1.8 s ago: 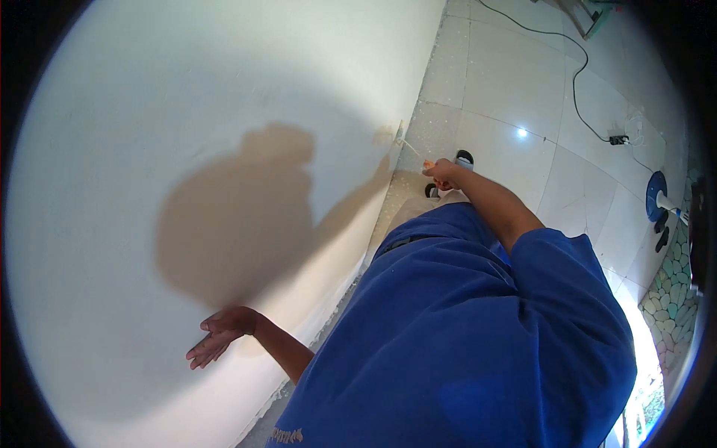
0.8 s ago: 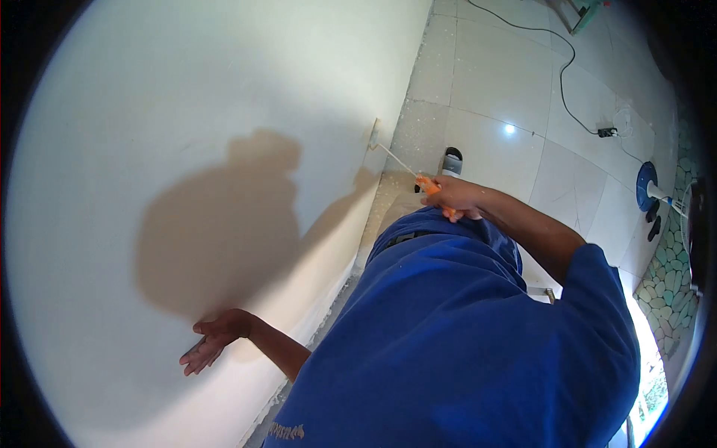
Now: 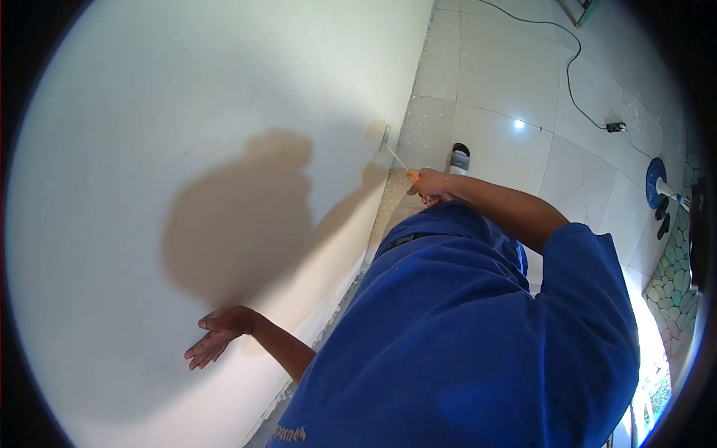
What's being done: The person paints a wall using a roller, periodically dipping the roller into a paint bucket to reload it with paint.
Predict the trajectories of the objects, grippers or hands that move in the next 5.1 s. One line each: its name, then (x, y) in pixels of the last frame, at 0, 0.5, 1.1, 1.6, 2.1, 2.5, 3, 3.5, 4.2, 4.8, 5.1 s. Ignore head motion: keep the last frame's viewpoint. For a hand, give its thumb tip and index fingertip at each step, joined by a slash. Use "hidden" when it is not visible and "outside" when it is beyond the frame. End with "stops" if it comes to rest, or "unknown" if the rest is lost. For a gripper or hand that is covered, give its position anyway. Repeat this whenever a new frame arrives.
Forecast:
paint roller with orange handle: (403, 166) (409, 171) (401, 159) (403, 169) (404, 173) (402, 169) (405, 167) (404, 167) (396, 153) (395, 153) (383, 176)
right hand: (407, 193)/(414, 193) (426, 206)/(434, 202) (401, 181)/(409, 183) (418, 202)/(427, 202) (414, 203)/(428, 208) (404, 192)/(417, 197) (410, 188)/(417, 191) (419, 195)/(427, 196) (395, 172)/(400, 175) (395, 177)/(403, 176) (395, 214)/(401, 206)

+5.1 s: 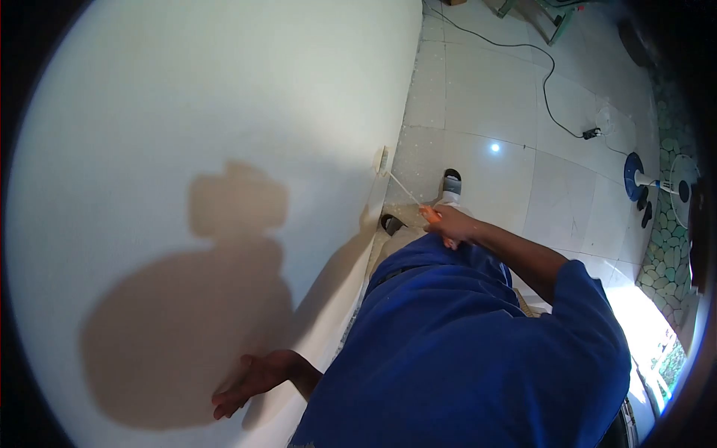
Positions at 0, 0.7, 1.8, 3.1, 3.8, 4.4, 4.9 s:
paint roller with orange handle: (410, 195) (432, 193) (471, 240) (433, 181) (445, 179) (455, 180) (478, 186)
left hand: (235, 361)/(208, 399) (230, 355)/(207, 394) (448, 322)/(439, 315) (517, 338)/(517, 335) (489, 326)/(487, 323) (517, 323)/(517, 319) (494, 313)/(492, 310)
right hand: (425, 230)/(428, 223) (458, 223)/(452, 212) (509, 271)/(503, 258) (445, 198)/(452, 194) (459, 193)/(466, 189) (481, 196)/(483, 191) (512, 204)/(511, 195)

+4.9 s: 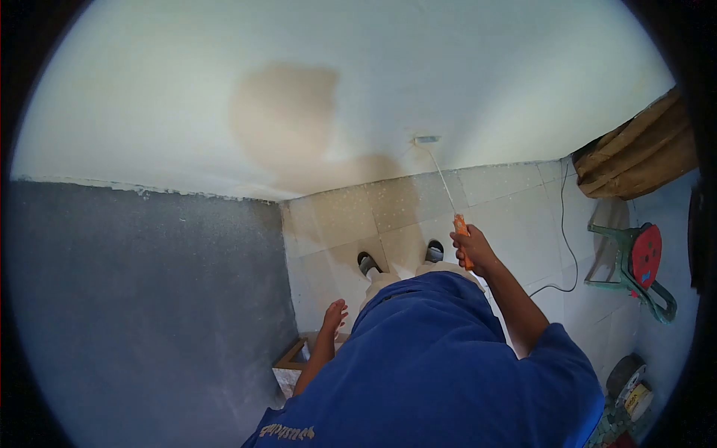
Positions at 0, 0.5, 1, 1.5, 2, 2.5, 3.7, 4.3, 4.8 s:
paint roller with orange handle: (449, 198) (437, 189) (458, 194) (468, 195) (451, 200) (442, 205) (444, 201) (434, 188) (433, 184)
left hand: (341, 301)/(341, 301) (339, 328)/(340, 328) (347, 303)/(347, 302) (346, 324)/(350, 321) (347, 305)/(348, 304) (348, 319)/(350, 319) (354, 302)/(355, 302) (343, 328)/(345, 328) (346, 327)/(346, 324)
right hand: (451, 234)/(456, 233) (436, 213)/(441, 214) (463, 229)/(466, 228) (474, 235)/(476, 235) (454, 230)/(457, 232) (445, 231)/(448, 232) (447, 230)/(453, 230) (431, 204)/(436, 205) (433, 203)/(438, 204)

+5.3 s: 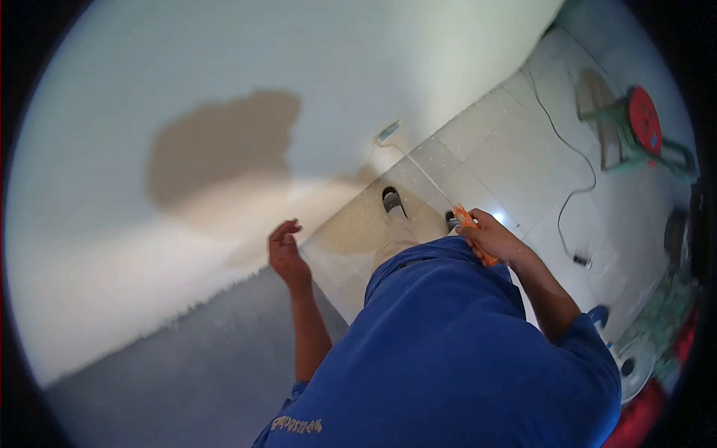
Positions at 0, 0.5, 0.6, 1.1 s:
paint roller with orange handle: (435, 186) (426, 189) (420, 192) (414, 172)
left hand: (286, 236)/(289, 227) (124, 143)/(130, 98) (136, 122)/(143, 87) (200, 64)/(201, 50)
right hand: (458, 230)/(462, 229) (436, 240)/(437, 239) (430, 236)/(433, 233) (406, 192)/(410, 197)

